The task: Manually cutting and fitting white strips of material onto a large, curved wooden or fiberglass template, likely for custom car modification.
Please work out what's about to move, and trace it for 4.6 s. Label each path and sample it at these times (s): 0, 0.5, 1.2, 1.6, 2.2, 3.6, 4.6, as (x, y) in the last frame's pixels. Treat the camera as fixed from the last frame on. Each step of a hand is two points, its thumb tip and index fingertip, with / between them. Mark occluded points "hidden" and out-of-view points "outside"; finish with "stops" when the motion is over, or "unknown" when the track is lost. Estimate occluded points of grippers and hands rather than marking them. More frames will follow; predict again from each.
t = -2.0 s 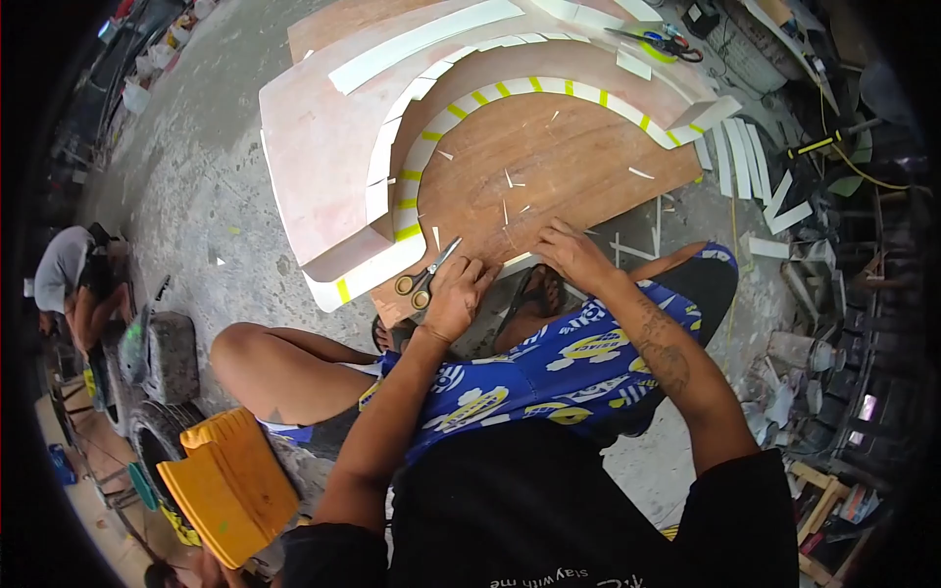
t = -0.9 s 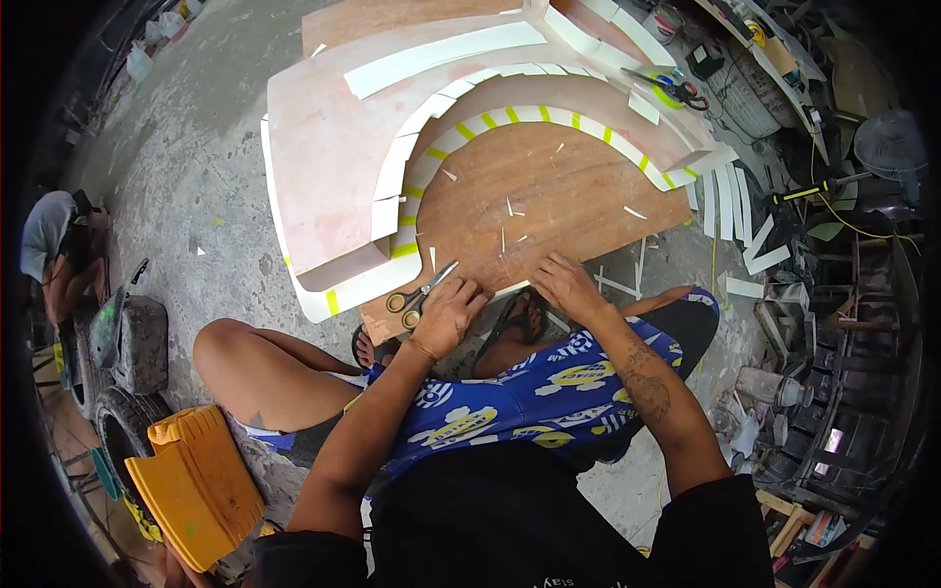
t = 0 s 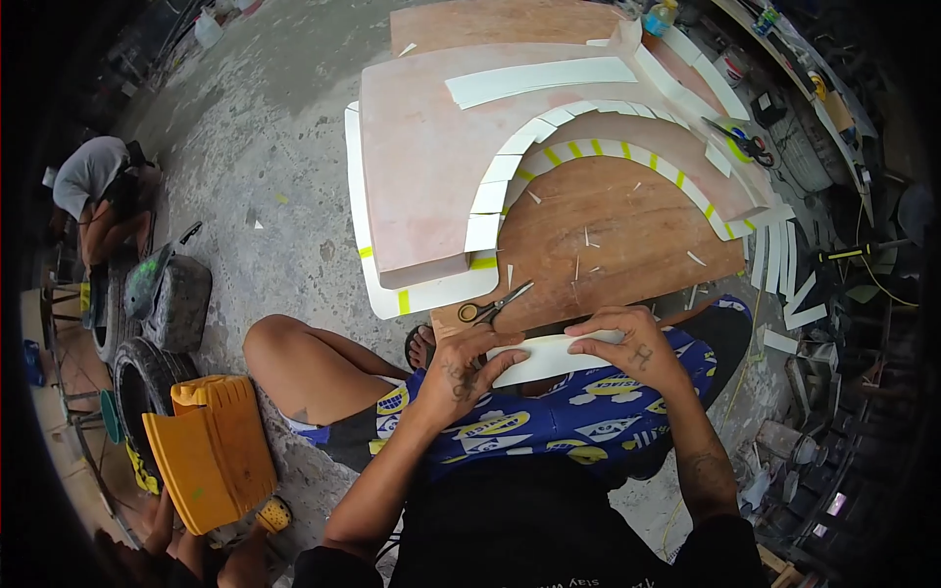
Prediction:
white rectangular strip: (553, 356) (526, 378) (529, 384) (538, 394) (465, 314) (450, 284) (446, 285)
left hand: (520, 356)/(518, 338) (512, 379)/(508, 358) (497, 392)/(498, 374) (520, 395)/(525, 380) (393, 304)/(403, 291) (386, 288)/(357, 264) (382, 288)/(358, 269)
right hand: (575, 350)/(574, 330) (536, 375)/(529, 356) (547, 385)/(538, 357) (558, 388)/(544, 370) (496, 296)/(495, 289) (489, 265)/(496, 254) (485, 263)/(494, 255)

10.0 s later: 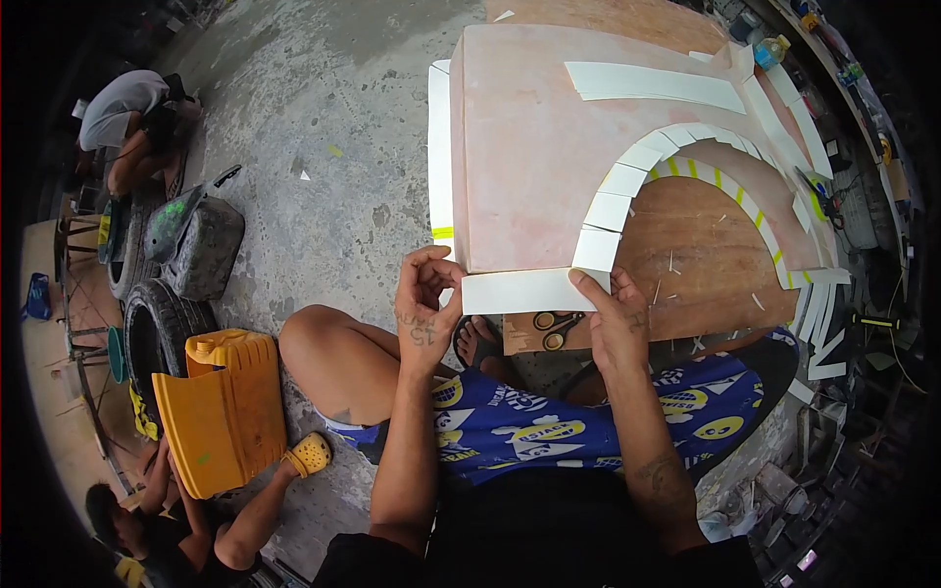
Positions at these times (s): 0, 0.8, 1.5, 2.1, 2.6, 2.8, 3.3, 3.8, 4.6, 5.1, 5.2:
left hand: (469, 286)/(445, 250) (468, 284)/(446, 251) (467, 285)/(443, 251) (468, 283)/(443, 250) (467, 284)/(444, 253) (467, 282)/(446, 254) (467, 282)/(466, 273) (466, 281)/(464, 275) (462, 278)/(461, 270) stops
right hand: (579, 272)/(590, 263) (583, 273)/(593, 262) (579, 271)/(589, 260) (579, 267)/(590, 255) (577, 267)/(587, 254) (572, 265)/(579, 255) (566, 263)/(573, 256) (564, 265)/(577, 244) (562, 259)/(581, 239) (565, 260)/(581, 242) (573, 263)/(591, 246)

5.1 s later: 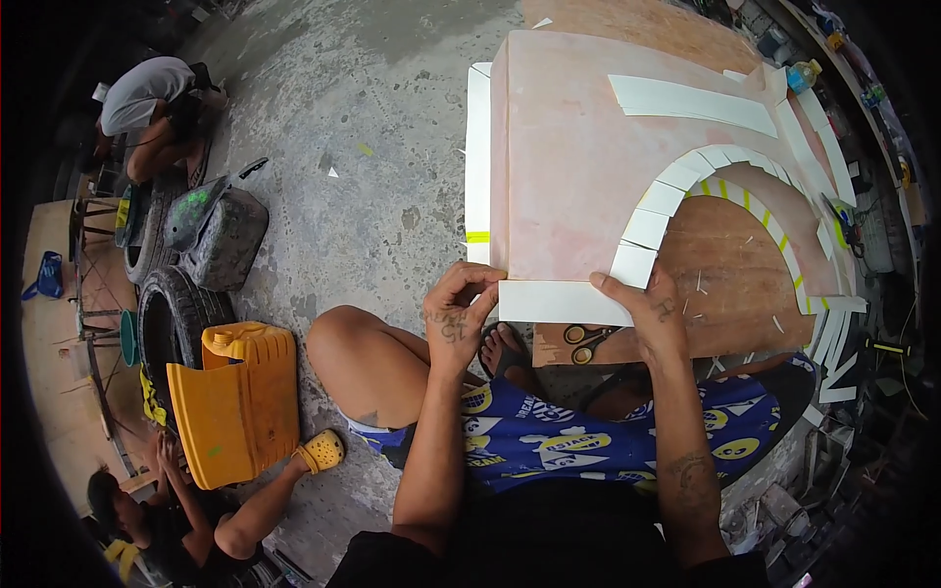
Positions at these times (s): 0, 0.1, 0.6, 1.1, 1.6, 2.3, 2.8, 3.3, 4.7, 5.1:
white rectangular strip: (569, 303) (571, 301) (573, 301) (574, 304) (574, 306) (573, 305) (569, 307) (567, 296) (550, 300) (552, 299)
left hand: (501, 285)/(499, 277) (501, 287)/(498, 275) (521, 288)/(490, 233) (520, 290)/(494, 238) (511, 291)/(496, 239) (510, 292)/(496, 240) (512, 300)/(494, 241) (551, 293)/(477, 236) (561, 306)/(526, 280) (565, 300)/(538, 281)
right hand: (599, 275)/(614, 258) (608, 278)/(624, 262) (556, 323)/(538, 275) (569, 315)/(535, 277) (567, 319)/(530, 279) (564, 317)/(530, 279) (557, 359)/(543, 310) (638, 310)/(619, 284) (610, 276)/(600, 275) (608, 280)/(598, 279)

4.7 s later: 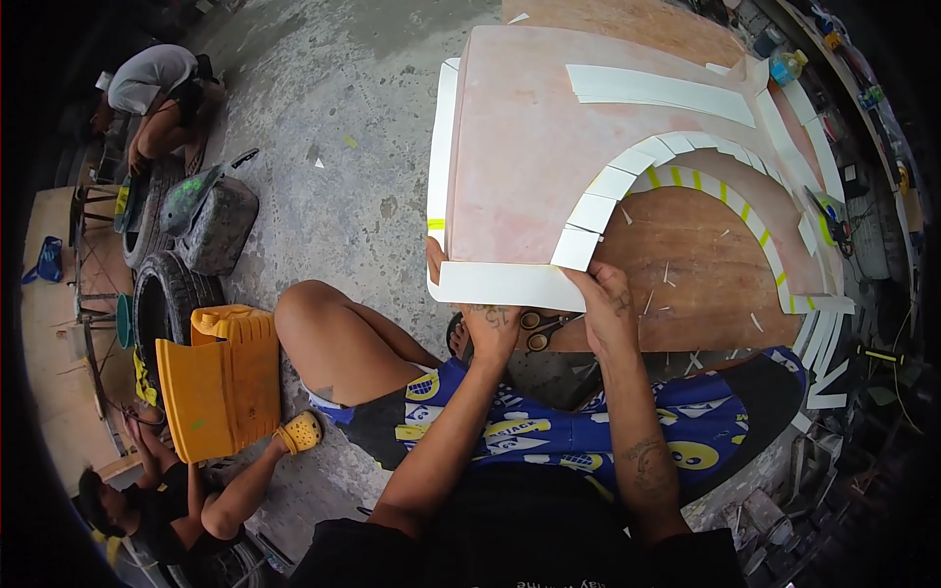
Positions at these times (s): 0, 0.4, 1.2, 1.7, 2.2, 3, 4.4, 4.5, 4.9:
left hand: (526, 293)/(493, 267) (528, 287)/(503, 268) (523, 281)/(497, 255) (517, 281)/(487, 256) (498, 268)/(453, 241) (460, 263)/(452, 236) (443, 265)/(447, 243) (417, 259)/(420, 238) (535, 281)/(536, 263)
right hand: (567, 262)/(560, 262) (566, 266)/(558, 265) (561, 264)/(558, 259) (562, 264)/(560, 259) (567, 263)/(562, 258) (569, 264)/(566, 258) (584, 262)/(572, 256) (595, 255)/(574, 250) (581, 240)/(561, 251)

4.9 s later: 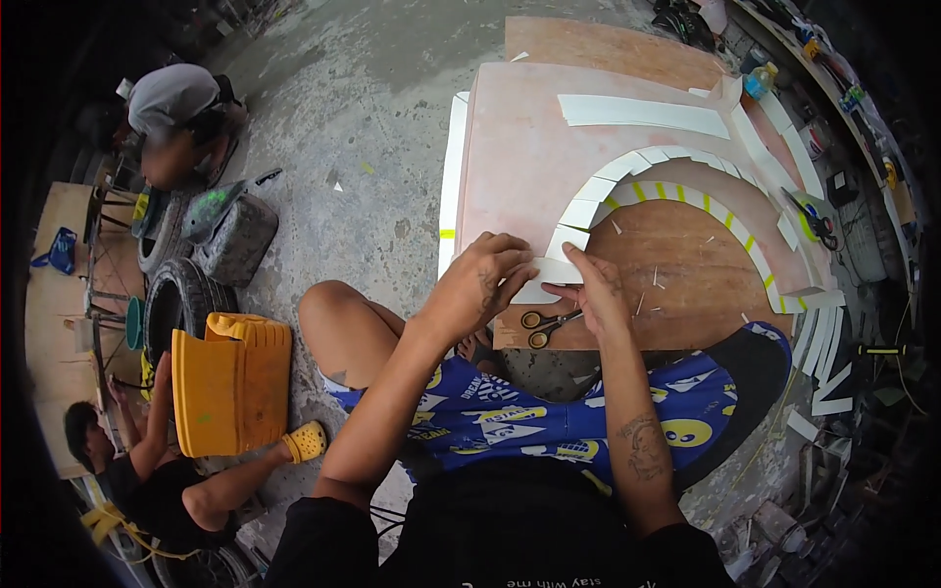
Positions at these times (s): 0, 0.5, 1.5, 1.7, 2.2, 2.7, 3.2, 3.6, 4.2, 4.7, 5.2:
left hand: (531, 272)/(532, 258) (537, 293)/(540, 273) (536, 297)/(538, 274) (536, 297)/(538, 274) (536, 298)/(538, 273) (537, 295)/(537, 271) (539, 295)/(538, 271) (538, 297)/(537, 269) (450, 247)/(473, 270) (473, 260)/(463, 218) (471, 264)/(467, 222)
right hand: (571, 241)/(555, 254) (568, 242)/(556, 254) (560, 248)/(555, 259) (558, 251)/(552, 255) (554, 253)/(553, 252) (555, 252)/(554, 253) (579, 245)/(566, 257) (576, 225)/(567, 239) (557, 251)/(561, 255) (500, 284)/(483, 244) (506, 284)/(484, 248)

